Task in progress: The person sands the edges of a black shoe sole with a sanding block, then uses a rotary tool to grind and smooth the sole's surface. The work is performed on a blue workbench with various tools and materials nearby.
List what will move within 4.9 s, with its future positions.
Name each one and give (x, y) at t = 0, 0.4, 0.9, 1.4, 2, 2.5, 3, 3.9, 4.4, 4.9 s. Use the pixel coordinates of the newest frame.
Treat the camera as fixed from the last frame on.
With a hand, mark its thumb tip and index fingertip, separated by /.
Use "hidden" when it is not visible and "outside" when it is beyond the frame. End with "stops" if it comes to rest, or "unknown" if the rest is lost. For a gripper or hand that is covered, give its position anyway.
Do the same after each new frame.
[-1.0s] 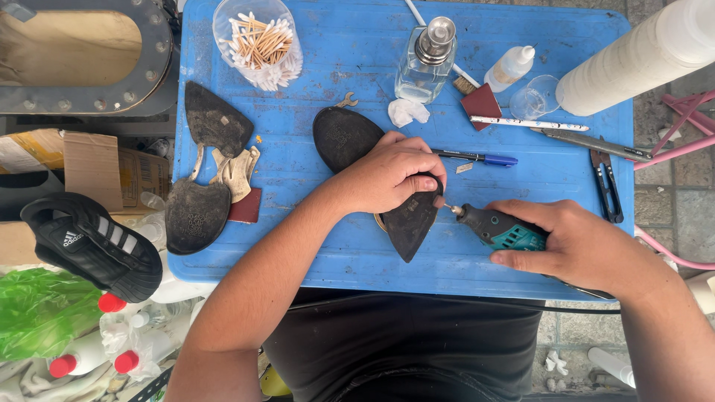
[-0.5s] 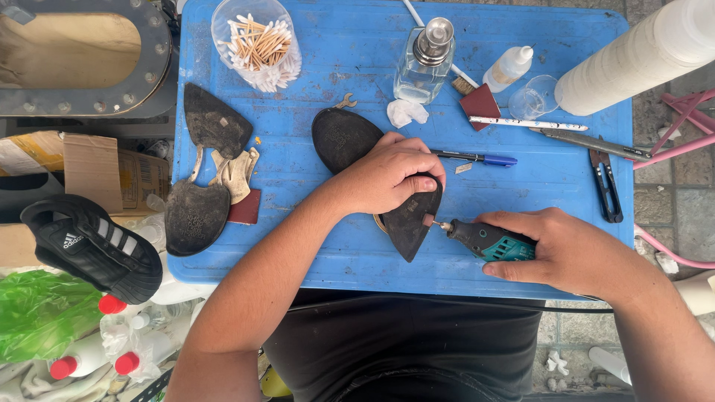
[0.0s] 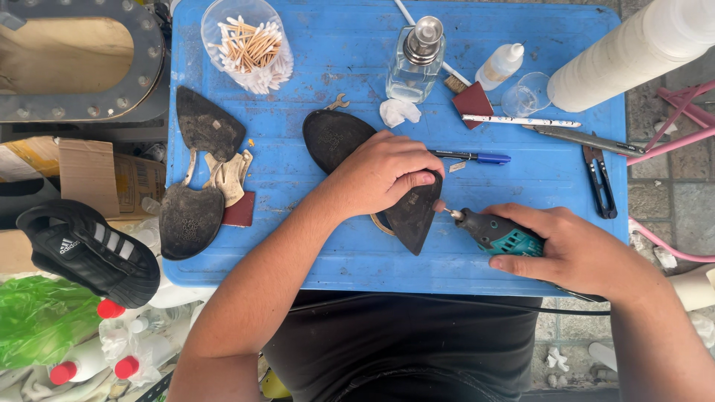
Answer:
teal and black rotary tool: (514, 239) (509, 238) (508, 235) (508, 235) (506, 239) (504, 246) (504, 244) (503, 248) (502, 256) (497, 266)
right hand: (487, 268)/(483, 218) (480, 265)/(476, 211) (482, 261)/(479, 217) (480, 261)/(477, 217) (480, 266)/(472, 215) (478, 272)/(474, 226) (475, 270)/(470, 222) (473, 275)/(469, 225) (474, 280)/(469, 229) (473, 293)/(465, 242)

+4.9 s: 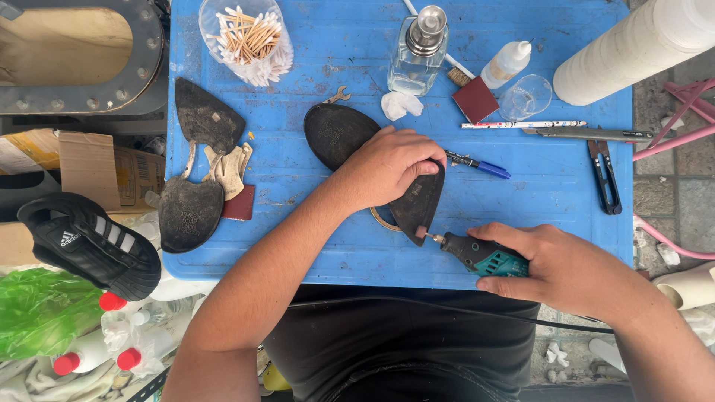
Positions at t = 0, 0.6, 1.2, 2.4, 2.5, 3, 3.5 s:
black shoe sole: (378, 172) (378, 171) (379, 171) (379, 171) (380, 170) (381, 146) (349, 150)
teal and black rotary tool: (498, 261) (497, 258) (497, 264) (508, 255) (515, 251) (543, 258) (546, 252)
left hand: (438, 168)/(439, 165) (439, 167)/(441, 165) (441, 168)/(442, 165) (441, 168)/(441, 164) (440, 163)/(445, 155) (414, 119)/(414, 102) (326, 111)/(333, 67)
right hand: (474, 288)/(466, 237) (471, 284)/(466, 232) (474, 291)/(466, 239) (483, 282)/(476, 228) (494, 280)/(488, 226) (560, 255)/(506, 223) (570, 255)/(510, 215)

